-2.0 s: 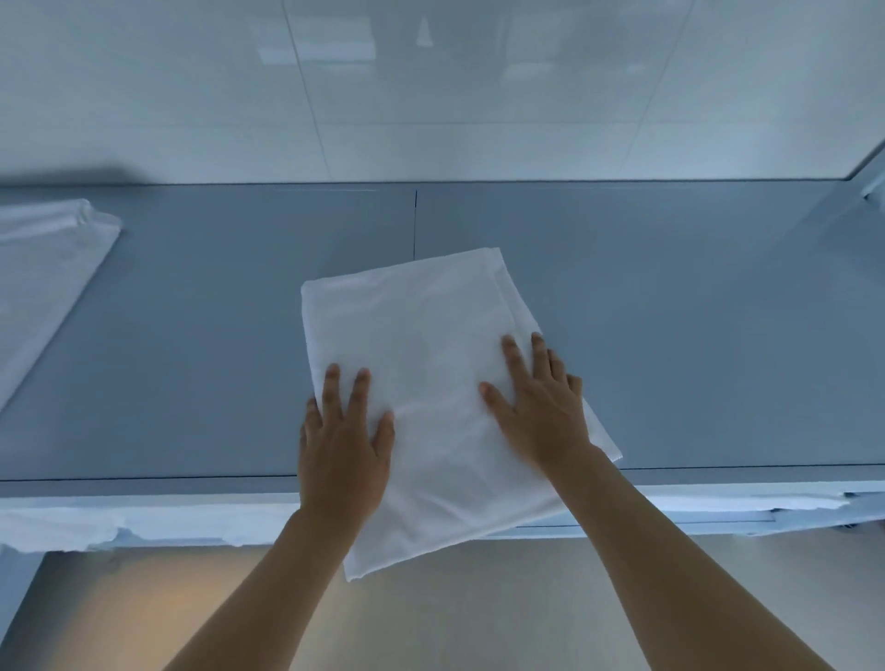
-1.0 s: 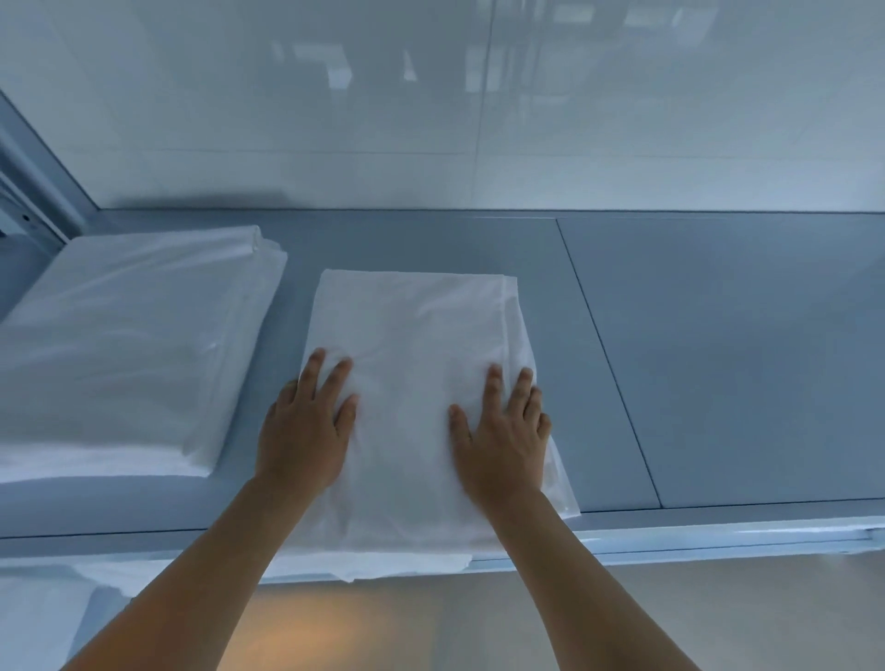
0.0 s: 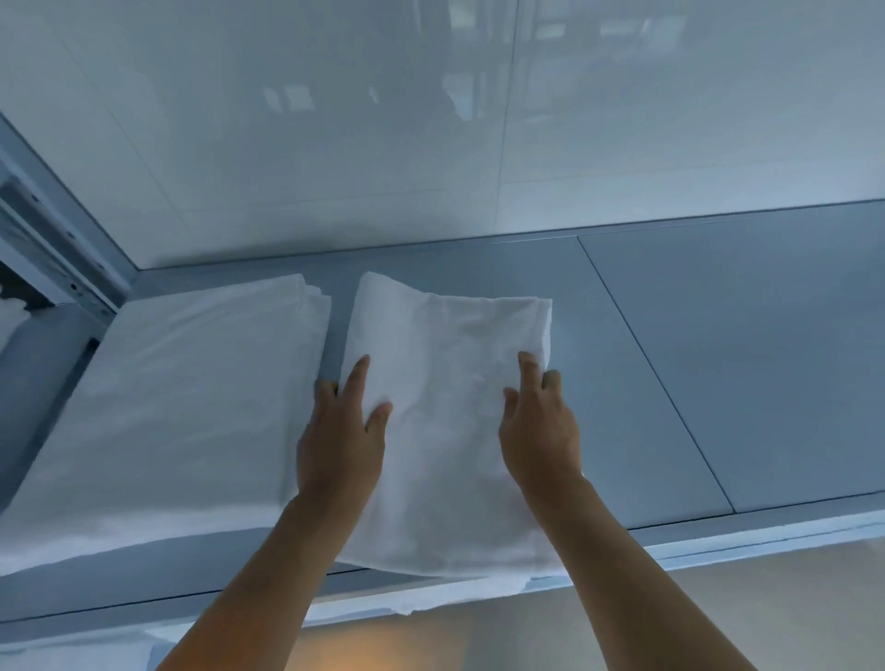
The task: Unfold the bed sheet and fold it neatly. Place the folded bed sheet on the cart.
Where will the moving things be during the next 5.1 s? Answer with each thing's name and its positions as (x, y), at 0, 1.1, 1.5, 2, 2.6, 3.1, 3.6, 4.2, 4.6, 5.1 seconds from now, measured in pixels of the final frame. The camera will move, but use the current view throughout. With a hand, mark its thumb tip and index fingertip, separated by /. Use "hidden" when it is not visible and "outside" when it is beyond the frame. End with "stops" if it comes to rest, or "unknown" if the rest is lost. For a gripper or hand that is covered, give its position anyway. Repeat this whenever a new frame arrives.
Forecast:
folded white bed sheet: (445, 422) (171, 413) (205, 437) (394, 478) (555, 475) (554, 473) (577, 541) outside hidden hidden
stack of folded white sheets: (187, 408) (187, 408) (243, 445) (403, 486) (540, 486) (537, 487) hidden hidden hidden hidden
left hand: (385, 400)/(361, 358) (85, 421)/(63, 392) (126, 454)/(100, 418) (335, 498)/(298, 449) (472, 467)/(407, 428) (490, 447)/(415, 433) (536, 525)/(463, 459) outside unknown
right hand: (515, 390)/(527, 357) (222, 402)/(279, 357) (262, 432)/(319, 382) (472, 488)/(522, 432) (617, 479)/(676, 417) (610, 467)/(682, 414) (625, 566)/(752, 517) outside unknown

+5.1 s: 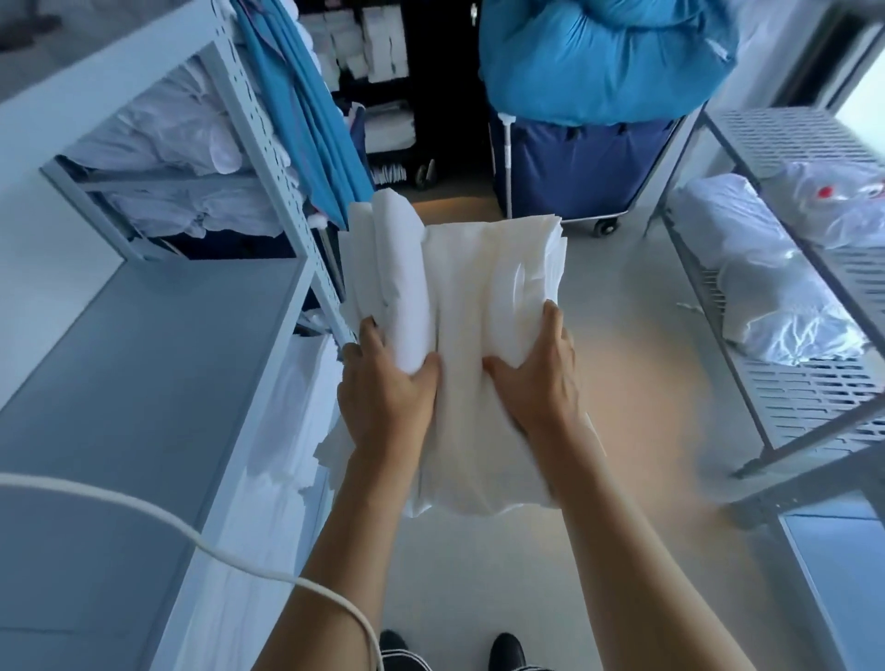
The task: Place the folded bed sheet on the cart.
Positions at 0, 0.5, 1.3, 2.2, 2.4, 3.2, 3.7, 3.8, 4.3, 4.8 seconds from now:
folded white bed sheet: (460, 360) (434, 269) (411, 167) (480, 106) (481, 87) (433, 66) (422, 31) (423, 28) (430, 39) (422, 35)
left hand: (431, 352)/(369, 318) (411, 259)/(371, 234) (395, 159)/(363, 141) (469, 96)/(442, 84) (470, 78)/(443, 63) (424, 58)/(402, 51) (412, 26)/(390, 18) (413, 23)/(391, 14) (420, 34)/(400, 28) (413, 28)/(392, 22)
right hand: (488, 360)/(541, 310) (453, 270)/(501, 228) (433, 167)/(470, 127) (493, 109)/(521, 85) (494, 90)/(521, 66) (446, 68)/(467, 44) (433, 30)/(454, 4) (433, 26)/(454, 2) (439, 39)/(455, 20) (430, 36)/(443, 18)

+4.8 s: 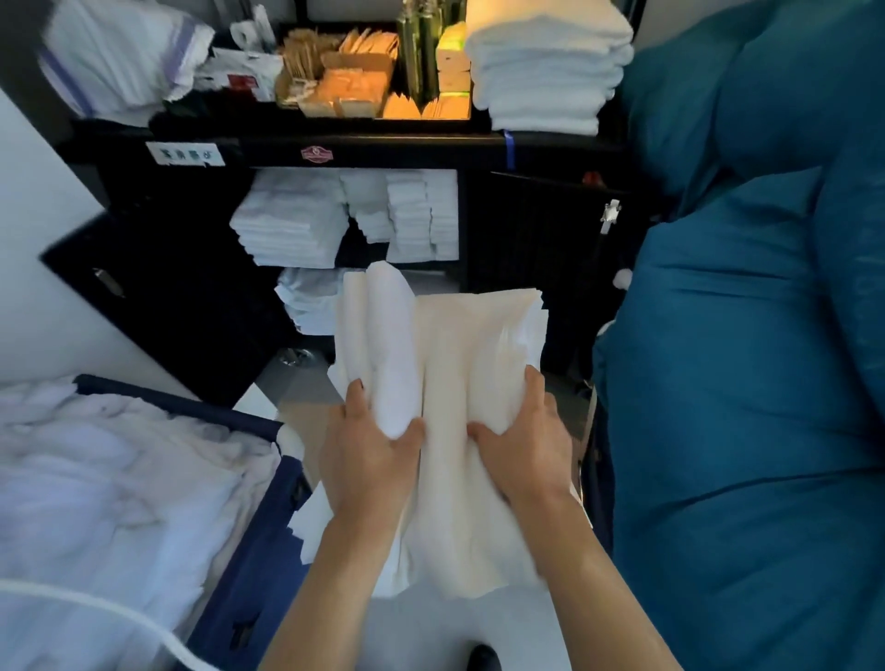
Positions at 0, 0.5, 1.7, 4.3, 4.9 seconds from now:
folded white bed sheet: (445, 432) (385, 372) (354, 317) (369, 335) (384, 342)
left hand: (417, 416)/(356, 379) (362, 362)/(311, 345) (340, 317)/(310, 315) (367, 337)/(339, 335) (380, 351)/(355, 346)
right hand: (472, 421)/(526, 369) (408, 363)/(444, 314) (367, 318)/(384, 291) (382, 327)/(392, 314) (393, 325)/(398, 320)

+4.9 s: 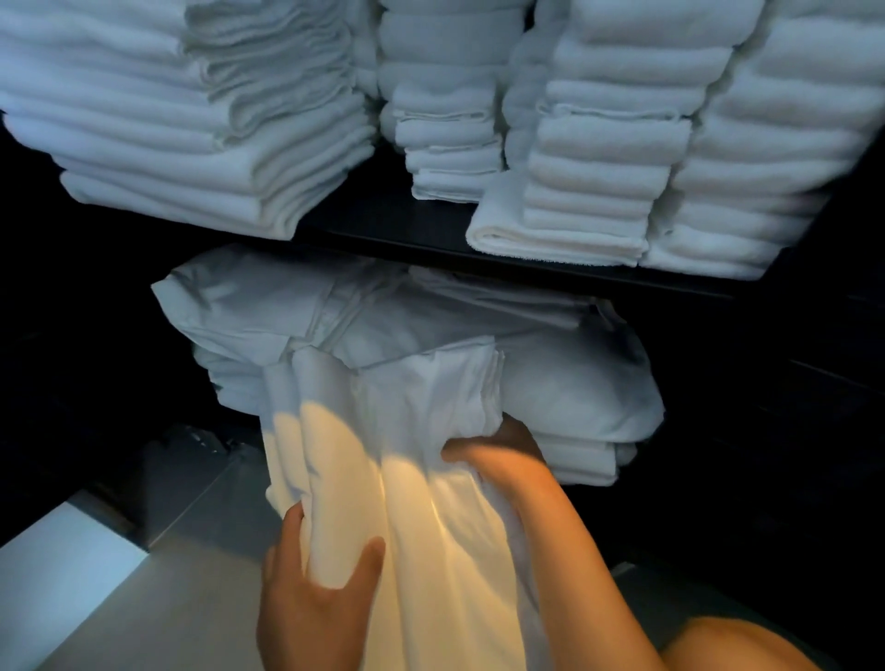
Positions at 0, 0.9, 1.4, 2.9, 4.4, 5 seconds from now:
folded white bed sheet: (401, 505) (445, 454) (503, 404) (484, 386) (482, 338) (480, 341)
left hand: (381, 539)/(305, 502) (419, 460)/(350, 424) (440, 349)/(400, 336) (431, 415)/(374, 367) (472, 395)/(509, 329) (384, 392)/(424, 324)
right hand: (441, 454)/(455, 432) (475, 386)/(503, 370) (557, 322)/(573, 347) (515, 407)/(591, 377) (564, 349)/(598, 317) (536, 410)/(500, 333)

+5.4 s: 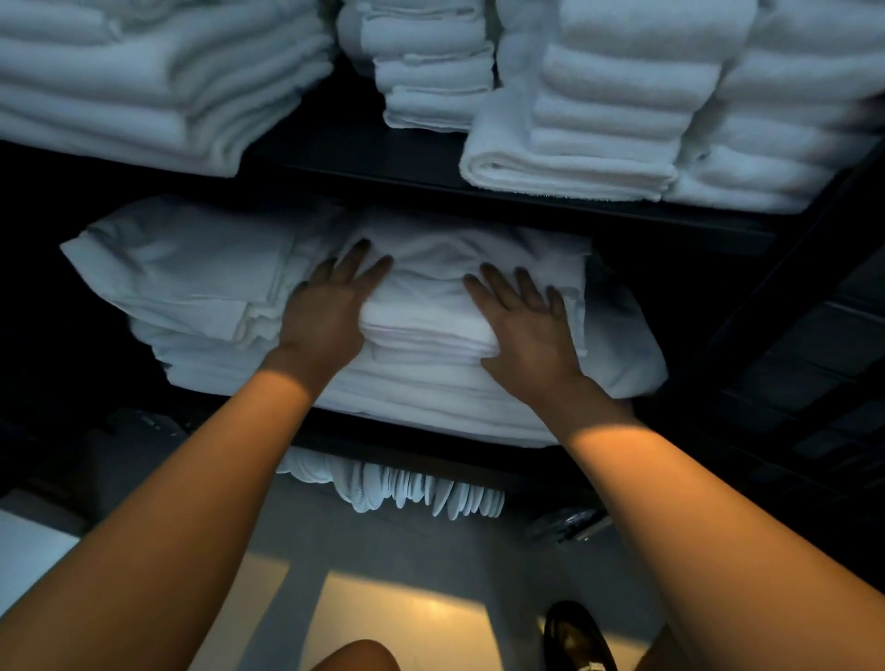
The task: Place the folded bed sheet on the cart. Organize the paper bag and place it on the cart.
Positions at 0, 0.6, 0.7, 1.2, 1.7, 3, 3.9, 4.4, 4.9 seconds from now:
left hand: (354, 324)/(386, 256) (450, 363)/(468, 277) (456, 364)/(466, 278) (385, 390)/(360, 321) (231, 429)/(183, 372) outside unknown
right hand: (487, 359)/(472, 276) (505, 371)/(540, 285) (493, 370)/(520, 284) (393, 384)/(391, 296) (251, 423)/(241, 341) outside unknown

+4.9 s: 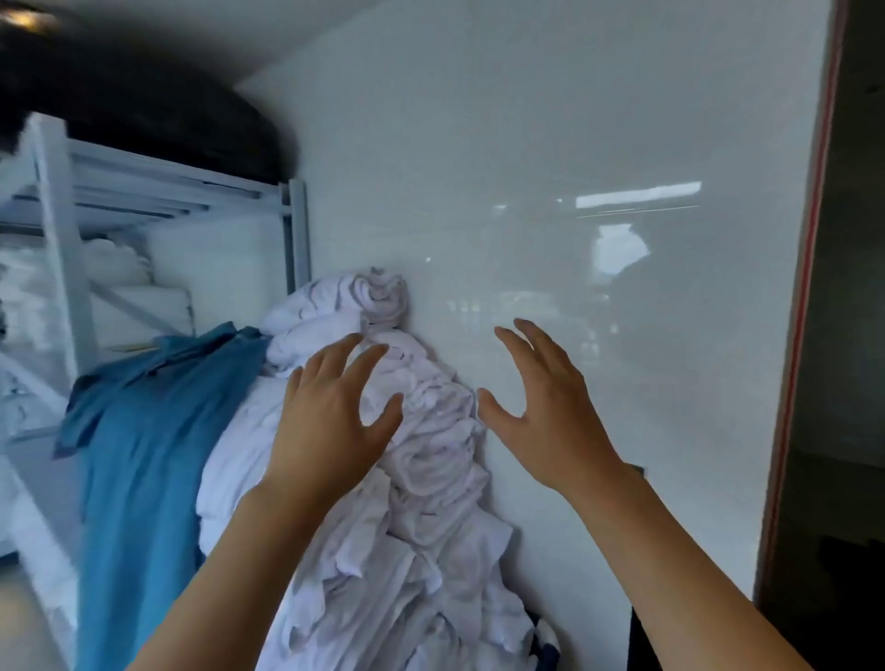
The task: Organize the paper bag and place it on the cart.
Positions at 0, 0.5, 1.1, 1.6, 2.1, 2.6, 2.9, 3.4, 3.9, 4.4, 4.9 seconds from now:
left hand: (400, 396)/(385, 352) (36, 403)/(15, 338) outside outside outside outside outside outside outside outside outside/(5, 302)
right hand: (482, 390)/(498, 330) (182, 374)/(213, 310) outside outside outside outside outside outside outside outside (27, 314)/(45, 296)

